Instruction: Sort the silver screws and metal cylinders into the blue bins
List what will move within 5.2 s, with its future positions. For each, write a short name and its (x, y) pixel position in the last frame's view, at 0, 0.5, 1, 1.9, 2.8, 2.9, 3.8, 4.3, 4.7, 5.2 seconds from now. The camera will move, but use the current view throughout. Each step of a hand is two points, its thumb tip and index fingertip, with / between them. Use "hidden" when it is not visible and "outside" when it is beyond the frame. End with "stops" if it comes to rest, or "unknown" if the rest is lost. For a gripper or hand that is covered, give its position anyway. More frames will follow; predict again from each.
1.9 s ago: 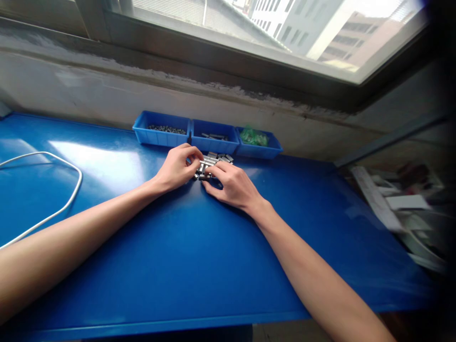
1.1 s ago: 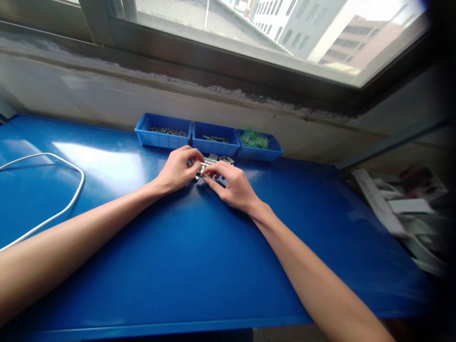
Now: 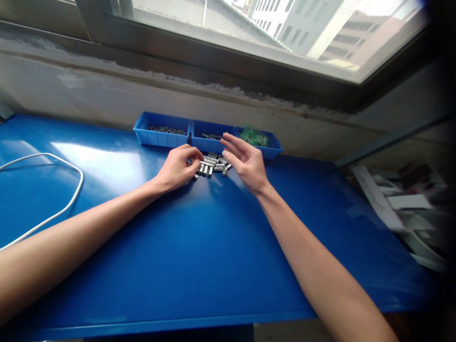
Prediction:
small silver metal cylinder: hidden (219, 173) (223, 172) (222, 142) hidden hidden hidden hidden hidden hidden
small silver metal cylinder: hidden hidden hidden hidden (193, 161) (193, 161) (208, 159) (220, 148) (222, 136) hidden
left hand: (198, 160)/(204, 162) (198, 161)/(203, 162) (198, 161)/(204, 162) (201, 165)/(204, 162) (196, 166)/(200, 158) (197, 165)/(199, 160) (212, 163)/(209, 159) (200, 169)/(203, 163) (196, 171)/(201, 163) (192, 166)/(200, 155)
right hand: (223, 152)/(222, 137) (218, 177)/(215, 174) (224, 176)/(220, 170) (221, 145)/(225, 142) (221, 157)/(218, 154) (221, 159)/(218, 155) (212, 165)/(210, 155) (221, 152)/(221, 144) (220, 154)/(223, 134) (222, 156)/(222, 143)

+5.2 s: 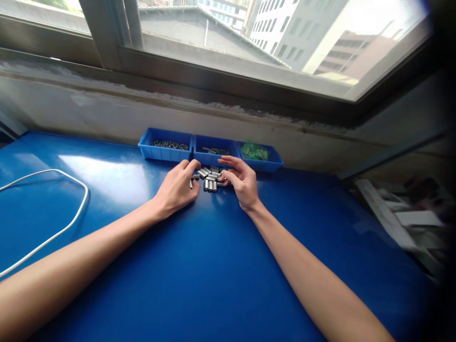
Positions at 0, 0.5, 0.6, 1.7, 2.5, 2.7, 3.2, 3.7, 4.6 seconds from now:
small silver metal cylinder: (195, 177) (195, 174) (197, 173) (206, 170) (221, 147) hidden hidden hidden hidden
small silver metal cylinder: hidden hidden hidden hidden (200, 179) (199, 177) (204, 173) (204, 170) (215, 154)
left hand: (193, 181)/(201, 169) (197, 172)/(201, 168) (197, 171)/(200, 167) (206, 175)/(204, 164) (202, 183)/(203, 178) (202, 180)/(205, 176) (208, 175)/(204, 170) (207, 170)/(201, 169) (202, 178)/(206, 174)
right hand: (223, 172)/(222, 158) (223, 172)/(222, 160) (223, 172)/(222, 160) (214, 181)/(210, 165) (222, 163)/(223, 143) (223, 167)/(220, 149) (219, 176)/(212, 171) (210, 187)/(199, 182) (221, 173)/(219, 147)

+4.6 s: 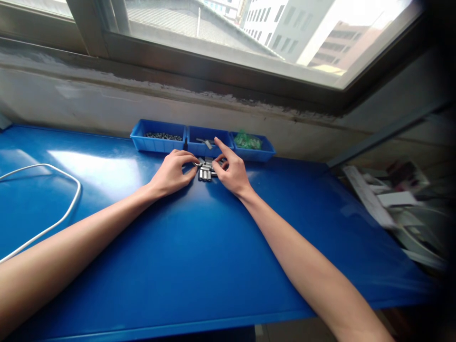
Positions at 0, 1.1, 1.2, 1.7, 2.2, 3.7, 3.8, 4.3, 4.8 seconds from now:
small silver metal cylinder: hidden (194, 166) (197, 164) (200, 166) (220, 146) hidden hidden hidden hidden
left hand: (197, 168)/(201, 165) (200, 169)/(202, 164) (200, 166)/(201, 161) (203, 165)/(192, 144) (200, 166)/(203, 163) (200, 165)/(201, 160) (201, 161)/(198, 155) (205, 167)/(199, 140) (196, 165)/(198, 158)
right hand: (216, 163)/(213, 137) (211, 164)/(205, 160) (212, 163)/(206, 160) (201, 171)/(199, 165) (220, 143)/(222, 145) (217, 157)/(212, 155) (214, 159)/(210, 157) (202, 169)/(202, 164) (198, 174)/(199, 171)

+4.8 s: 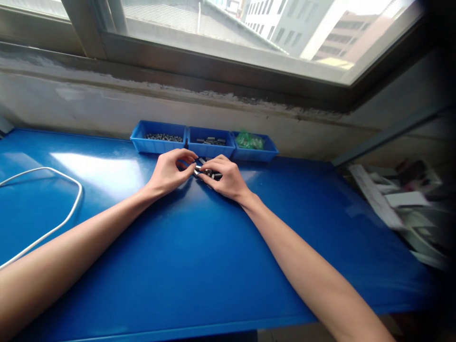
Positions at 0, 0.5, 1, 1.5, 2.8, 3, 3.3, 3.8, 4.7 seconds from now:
small silver metal cylinder: (198, 168) (198, 168) (213, 156) (219, 142) hidden hidden hidden hidden hidden
small silver metal cylinder: hidden hidden hidden (199, 168) (224, 142) hidden hidden hidden hidden
small silver metal cylinder: hidden hidden hidden hidden (204, 179) (203, 180) (200, 175) (200, 162) (221, 143)
left hand: (197, 166)/(198, 159) (197, 173)/(198, 172) (201, 164)/(201, 161) (202, 172)/(204, 169) (209, 190)/(211, 180) (206, 185)/(208, 180) (202, 178)/(204, 176) (200, 162)/(198, 151) (207, 176)/(208, 169)
right hand: (199, 175)/(200, 172) (202, 173)/(199, 170) (211, 155)/(213, 154) (218, 142)/(221, 138) (223, 140)/(225, 139) (222, 142)/(223, 142) (220, 154)/(218, 152) (209, 164)/(207, 157) (225, 145)/(224, 146)

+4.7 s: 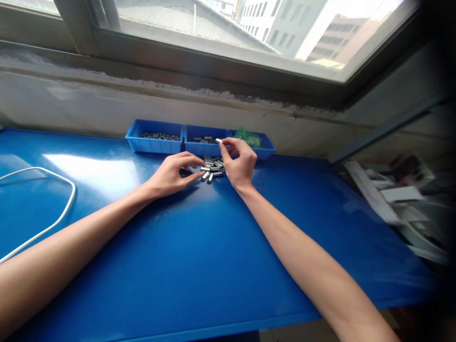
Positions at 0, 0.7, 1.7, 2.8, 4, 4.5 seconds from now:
small silver metal cylinder: (205, 176) (198, 168) (219, 143) hidden hidden hidden
small silver metal cylinder: hidden hidden (210, 177) (198, 159) (220, 140) hidden
left hand: (205, 174)/(205, 168) (201, 168)/(200, 163) (206, 179)/(214, 175) (199, 159)/(199, 154) (206, 170)/(210, 166) (210, 185)/(217, 178)
right hand: (222, 143)/(221, 144) (215, 154)/(210, 152) (222, 145)/(219, 143) (210, 158)/(205, 155) (222, 143)/(221, 142) (225, 156)/(230, 156)

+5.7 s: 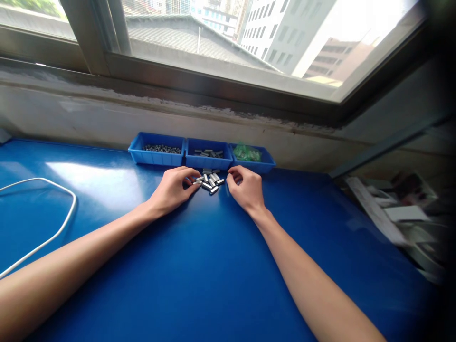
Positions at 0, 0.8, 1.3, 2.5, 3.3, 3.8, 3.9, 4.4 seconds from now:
small silver metal cylinder: (199, 180) (202, 176) (221, 155) hidden hidden hidden hidden hidden
small silver metal cylinder: hidden hidden (197, 179) (197, 176) (219, 156) hidden hidden hidden
left hand: (201, 184)/(202, 179) (203, 176)/(197, 165) (200, 182)/(202, 178) (199, 172)/(197, 168) (196, 179)/(202, 176) (196, 176)/(199, 173) (197, 175)/(199, 176) (204, 176)/(196, 174)
right hand: (230, 175)/(226, 174) (204, 181)/(204, 176) (223, 156)/(224, 155) (202, 183)/(198, 182) (224, 158)/(220, 156) (217, 166)/(211, 163) (216, 167)/(211, 164) (209, 175)/(202, 172)

